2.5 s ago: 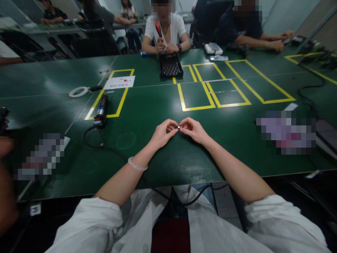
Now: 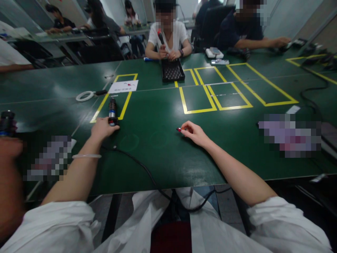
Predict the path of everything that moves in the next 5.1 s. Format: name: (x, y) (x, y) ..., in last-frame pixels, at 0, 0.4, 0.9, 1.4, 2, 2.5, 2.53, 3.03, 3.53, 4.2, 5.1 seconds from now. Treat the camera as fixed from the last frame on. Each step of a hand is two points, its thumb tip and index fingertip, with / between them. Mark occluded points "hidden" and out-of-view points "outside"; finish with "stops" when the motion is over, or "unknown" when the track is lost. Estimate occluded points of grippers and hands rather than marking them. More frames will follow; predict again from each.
black and blue corded electric screwdriver: hidden (152, 115) (182, 120) (182, 121) (182, 120) (182, 119) (182, 119) (141, 111) (108, 109) (106, 112) (106, 112)
small red and black switch part: (179, 130) (178, 131) (184, 131) (183, 131) (180, 133) (178, 132) (177, 132) (138, 123) (109, 120) hidden (181, 132)

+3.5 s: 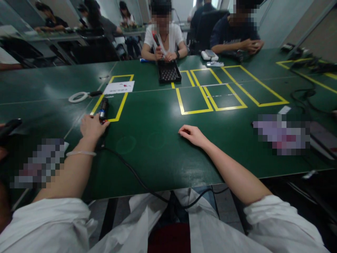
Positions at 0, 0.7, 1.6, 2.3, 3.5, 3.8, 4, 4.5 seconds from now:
small red and black switch part: (104, 122) hidden (178, 133) stops

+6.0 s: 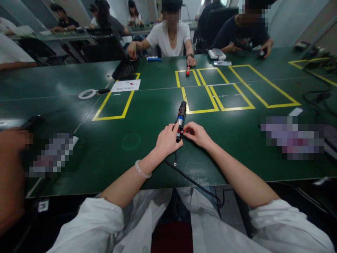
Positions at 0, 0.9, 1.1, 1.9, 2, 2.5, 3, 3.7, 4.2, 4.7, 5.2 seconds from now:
black and blue corded electric screwdriver: (181, 120) (182, 118) (181, 118) (113, 112) (106, 112) (102, 111) stops
small red and black switch part: (183, 132) (181, 131) (178, 131) (112, 124) (106, 122) (104, 122) (97, 117) (181, 133) stops
left hand: (181, 139)/(180, 124) (183, 133)/(179, 121) (181, 133)/(177, 121) (120, 123)/(110, 117) (113, 122)/(103, 117) (108, 124)/(99, 120) (104, 117)/(100, 115) (182, 133)/(183, 122) (183, 135)/(183, 123) (182, 135)/(179, 131) (182, 135)/(179, 131)
right hand: (184, 134)/(184, 132) (187, 127)/(185, 129) (186, 128)/(183, 129) (184, 131)/(183, 133) (184, 131)/(183, 133) (184, 132)/(183, 134) (183, 132)/(182, 134) (181, 137)/(180, 134) (182, 135)/(182, 133) stops

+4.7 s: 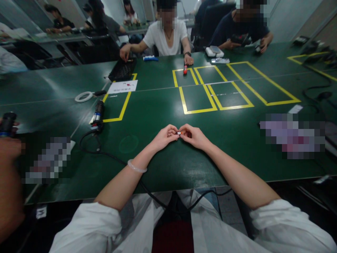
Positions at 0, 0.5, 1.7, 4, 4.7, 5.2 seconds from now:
black and blue corded electric screwdriver: (97, 116) (97, 116) (97, 116) hidden (169, 117) (178, 121)

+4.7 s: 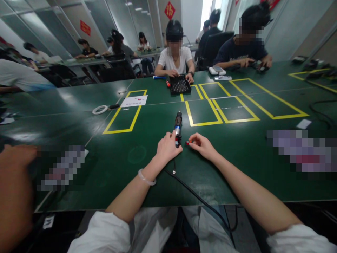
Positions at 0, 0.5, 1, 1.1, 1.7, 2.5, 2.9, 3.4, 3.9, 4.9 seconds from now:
black and blue corded electric screwdriver: (178, 129) (186, 133) (186, 133) (187, 133) (186, 132) (127, 128) (117, 128) stops
small red and black switch part: (187, 143) (189, 145) (187, 144) (187, 145) (187, 144) (123, 140) (115, 138) (146, 136) (185, 146) (186, 146)
left hand: (180, 146)/(176, 132) (186, 150)/(184, 135) (187, 150)/(184, 134) (187, 150)/(184, 134) (189, 145)/(184, 132) (129, 139)/(122, 131) (118, 140)/(110, 136) (146, 134)/(144, 133) (188, 149)/(189, 141) (187, 148)/(186, 149)
right hand: (189, 145)/(190, 141) (189, 147)/(189, 146) (189, 145)/(188, 146) (189, 145)/(187, 146) (190, 144)/(187, 144) (189, 145)/(187, 146) (190, 146)/(187, 147) (189, 146)/(187, 147) (185, 151)/(185, 149) (187, 146)/(188, 146)

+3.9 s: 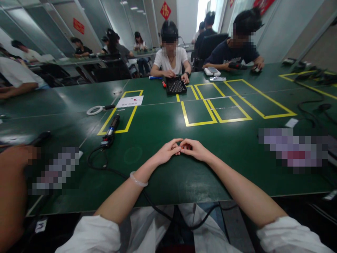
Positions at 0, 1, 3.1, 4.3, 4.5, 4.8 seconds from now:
black and blue corded electric screwdriver: (111, 131) (111, 131) hidden (179, 136) stops
left hand: (182, 149)/(184, 141) (181, 148)/(181, 148) unknown

